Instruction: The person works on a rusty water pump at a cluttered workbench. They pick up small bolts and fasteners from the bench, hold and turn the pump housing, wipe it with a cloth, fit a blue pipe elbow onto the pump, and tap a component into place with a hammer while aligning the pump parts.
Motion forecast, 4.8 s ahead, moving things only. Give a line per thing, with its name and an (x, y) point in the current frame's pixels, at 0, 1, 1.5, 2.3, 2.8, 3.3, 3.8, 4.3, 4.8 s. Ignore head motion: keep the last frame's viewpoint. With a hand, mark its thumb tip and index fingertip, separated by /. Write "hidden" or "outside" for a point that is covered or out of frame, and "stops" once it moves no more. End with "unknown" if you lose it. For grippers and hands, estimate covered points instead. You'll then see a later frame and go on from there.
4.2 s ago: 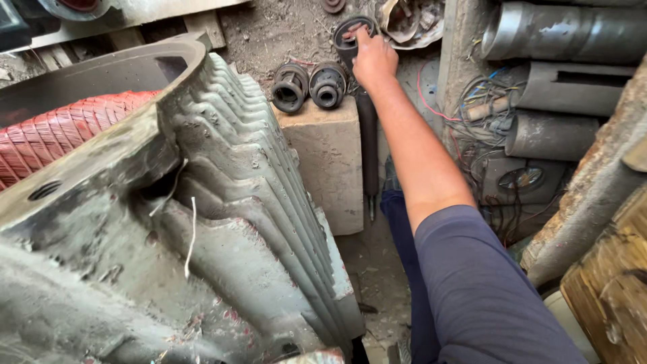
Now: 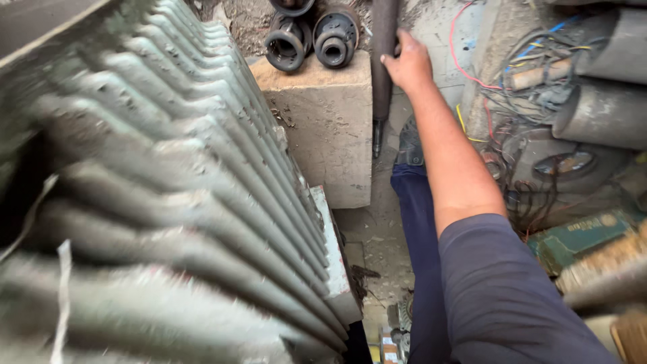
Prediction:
right hand: (357, 41)/outside outside outside outside outside outside outside unknown

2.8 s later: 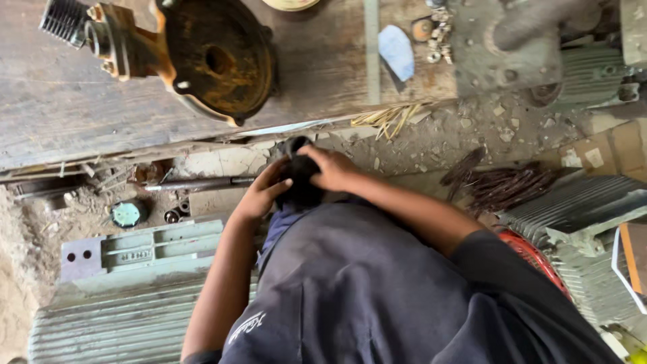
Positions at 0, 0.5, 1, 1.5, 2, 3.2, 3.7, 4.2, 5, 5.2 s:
black cloth: (299, 174) (400, 109) (402, 115) hidden hidden hidden hidden hidden hidden hidden
grey rust-stained rag: hidden hidden hidden outside outside outside outside outside outside (36, 91)
left hand: (287, 181)/(281, 159) (226, 219)/(224, 204) (154, 150)/(153, 136) outside outside outside outside outside outside outside
right hand: (308, 183)/(298, 149) (394, 116)/(411, 94) (423, 132)/(422, 126) unknown

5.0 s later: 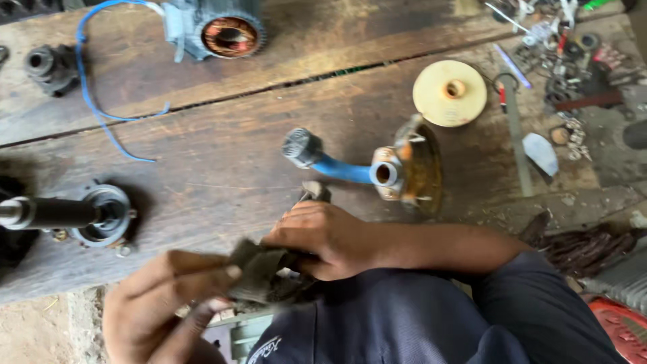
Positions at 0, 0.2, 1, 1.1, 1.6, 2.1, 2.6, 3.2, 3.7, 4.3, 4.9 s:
rusty pump housing with blue pipe elbow: (409, 170) (409, 170) (372, 182) (373, 188) (379, 178) (365, 185) (375, 189) (401, 177) (411, 170) (412, 173) (404, 177)
grey rust-stained rag: (268, 275) (403, 230) (450, 188) (424, 176) (408, 211) (405, 215) (439, 161) (414, 214) (416, 218) (510, 186) (493, 208)
left hand: (224, 304)/(223, 269) (301, 255)/(276, 202) (374, 175)/(366, 151) (374, 176)/(366, 153) (374, 159)/(372, 143) (349, 171)/(339, 161) (362, 184)/(361, 186) (393, 177)/(386, 174) (399, 175)/(390, 172) (394, 188)/(384, 177) (386, 190)/(378, 179)
right hand: (292, 270)/(262, 245) (436, 235)/(434, 210) (448, 174)/(447, 152) (419, 183)/(420, 166) (414, 221)/(398, 216) (410, 221)/(394, 222) (434, 189)/(425, 181) (434, 219)/(421, 207) (430, 227)/(413, 211) (547, 167)/(533, 156) (526, 214)/(512, 192)

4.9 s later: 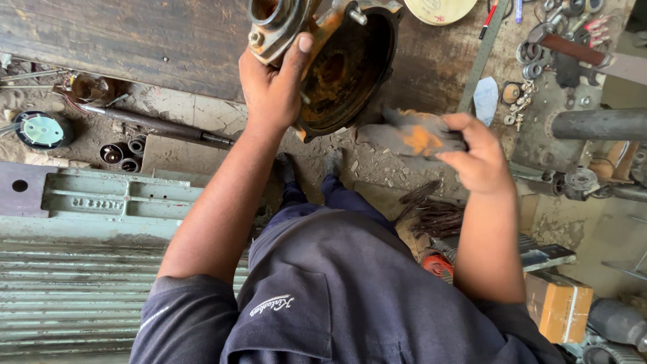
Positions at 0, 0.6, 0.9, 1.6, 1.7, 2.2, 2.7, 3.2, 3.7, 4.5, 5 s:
rusty pump housing with blue pipe elbow: (339, 66) (345, 54) (339, 61) (340, 65) (333, 66) (339, 49) (341, 51) (333, 59) (335, 60) (337, 57) (339, 49)
grey rust-stained rag: (412, 136) (334, 83) (320, 101) (319, 105) (339, 37) (328, 57) (342, 66) (376, 84) (393, 33) (385, 8) (383, 23)
left hand: (306, 41)/(302, 24) (311, 23)/(308, 16) (297, 25)/(296, 14) (294, 23)/(296, 18) (298, 19)/(297, 12) (303, 22)/(302, 9) (304, 21)/outside (306, 17)/outside (312, 14)/outside (308, 7)/outside outside
right hand: (440, 153)/(441, 123) (325, 104)/(325, 77) (329, 106)/(321, 86) (329, 109)/(309, 98) (341, 80)/(327, 64) (328, 86)/(322, 68) (341, 83)/(333, 51) (402, 72)/(404, 61) (398, 28)/outside (370, 29)/(376, 10) (370, 26)/(379, 3)

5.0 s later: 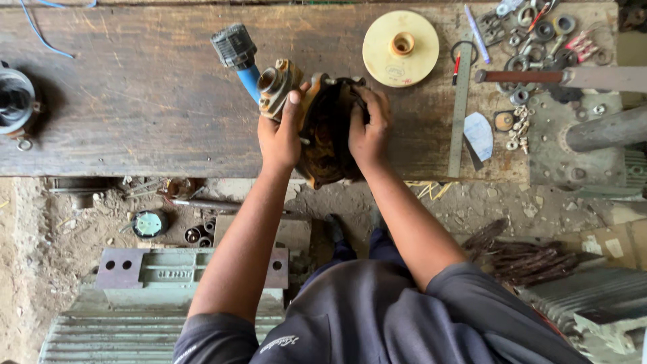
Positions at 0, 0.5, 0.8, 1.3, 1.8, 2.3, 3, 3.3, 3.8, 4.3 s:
rusty pump housing with blue pipe elbow: (323, 126) (324, 127) (324, 124) (324, 121) (323, 123) (326, 120) (320, 116) (328, 110) (337, 102) (332, 108)
grey rust-stained rag: (356, 99) (352, 91) (349, 92) (357, 94) (351, 93) (346, 92) (338, 90) (337, 129) (352, 136) (356, 140)
left hand: (293, 97)/(293, 79) (303, 86)/(306, 78) (306, 87)/(310, 79) (307, 85)/(311, 79) (309, 87)/(310, 79) (311, 80)/(311, 72) (276, 73)/(315, 59) (280, 59)/(314, 48) (283, 45)/(319, 58) (272, 52)/(306, 59)
right hand: (347, 103)/(348, 87) (348, 86)/(369, 69) (342, 91)/(344, 72) (347, 91)/(355, 74) (351, 90)/(365, 64) (349, 85)/(359, 60) (329, 108)/(318, 93) (341, 127)/(338, 107) (338, 160)/(329, 154) (328, 172)/(327, 160)

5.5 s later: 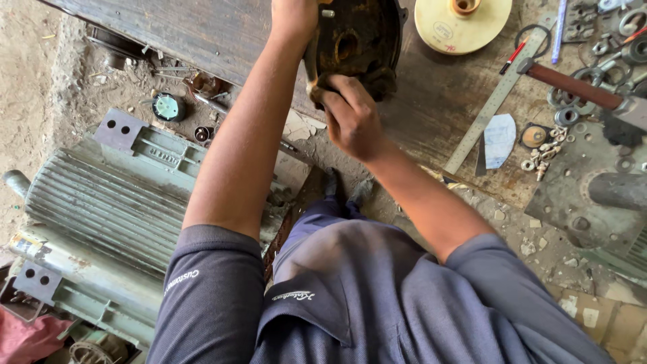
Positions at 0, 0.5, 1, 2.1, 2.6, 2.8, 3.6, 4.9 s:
rusty pump housing with blue pipe elbow: hidden hidden (344, 55) (355, 45) (328, 44) (258, 22) (195, 167) (151, 219)
grey rust-stained rag: (372, 85) (392, 87) (400, 93) (358, 122) (427, 143) (388, 157) hidden hidden
right hand: (329, 105)/(321, 94) (376, 118)/(377, 109) (368, 105)/(365, 99) (365, 96)/(357, 75) (444, 150)/(453, 154) (380, 153)/(408, 120) (303, 138)/(307, 103) (288, 227)/(306, 145)

